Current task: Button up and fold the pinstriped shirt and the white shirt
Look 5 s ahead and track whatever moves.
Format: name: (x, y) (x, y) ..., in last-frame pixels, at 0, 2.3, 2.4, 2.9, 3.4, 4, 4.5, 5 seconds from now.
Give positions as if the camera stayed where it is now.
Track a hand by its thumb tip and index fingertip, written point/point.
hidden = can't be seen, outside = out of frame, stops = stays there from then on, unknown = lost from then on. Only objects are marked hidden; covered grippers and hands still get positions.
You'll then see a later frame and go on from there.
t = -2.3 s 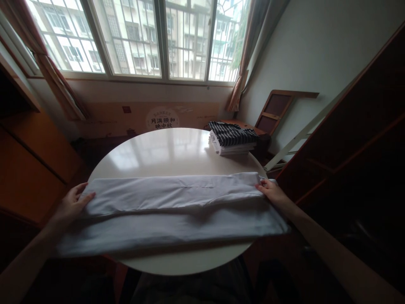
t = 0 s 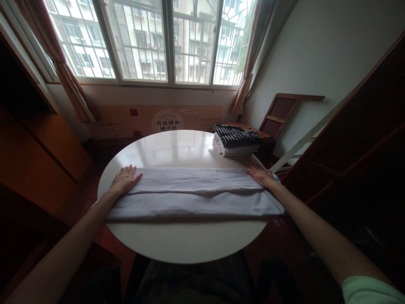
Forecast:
white collared shirt: (191, 193) (216, 188) stops
left hand: (140, 175)/(135, 168) (198, 169)/(196, 165) (199, 171)/(197, 166) (179, 199)/(176, 171) (162, 204)/(170, 190) (169, 206)/(179, 195) (187, 174)/(188, 169) (180, 164)/(179, 166)

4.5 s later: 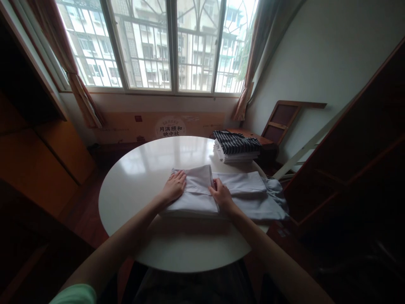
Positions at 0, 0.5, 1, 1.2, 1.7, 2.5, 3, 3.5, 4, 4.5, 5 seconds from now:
white collared shirt: (218, 194) (217, 195) (216, 195) (216, 195) (216, 196) (218, 197) (217, 197) (220, 197) (193, 189) (194, 197) (193, 199)
left hand: (186, 181)/(187, 175) (180, 171)/(179, 173) unknown
right hand: (210, 187)/(211, 184) (210, 188)/(211, 183) (210, 189)/(210, 184) (210, 189)/(210, 184) (210, 189)/(211, 182) (218, 189)/(219, 183) (262, 191)/(262, 193) (266, 173)/(271, 172) (175, 188)/(174, 182) (197, 177)/(197, 169) (206, 181)/(211, 186)

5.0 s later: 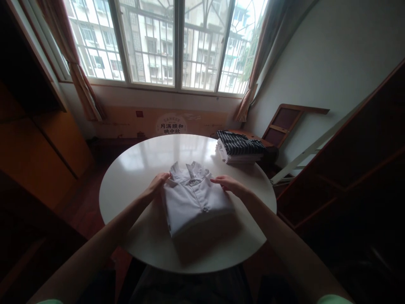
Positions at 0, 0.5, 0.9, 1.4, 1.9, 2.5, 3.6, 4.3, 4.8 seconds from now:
white collared shirt: (196, 198) (196, 198) (195, 198) (192, 194) (189, 190) (192, 191) stops
left hand: (170, 175)/(171, 180) (174, 188)/(173, 182) (170, 184)/(171, 180) (165, 171)/(161, 175) (174, 165)/(172, 167) (174, 167)/(172, 166) (168, 202)/(164, 190) (171, 200)/(166, 201) (170, 201)/(167, 204)
right hand: (210, 181)/(215, 186) (207, 175)/(206, 178) (205, 175)/(203, 173) (200, 166)/(202, 170) (206, 170)/(212, 174) (209, 171)/(212, 175) (222, 198)/(220, 190) (217, 203)/(216, 210) (215, 203)/(215, 204)

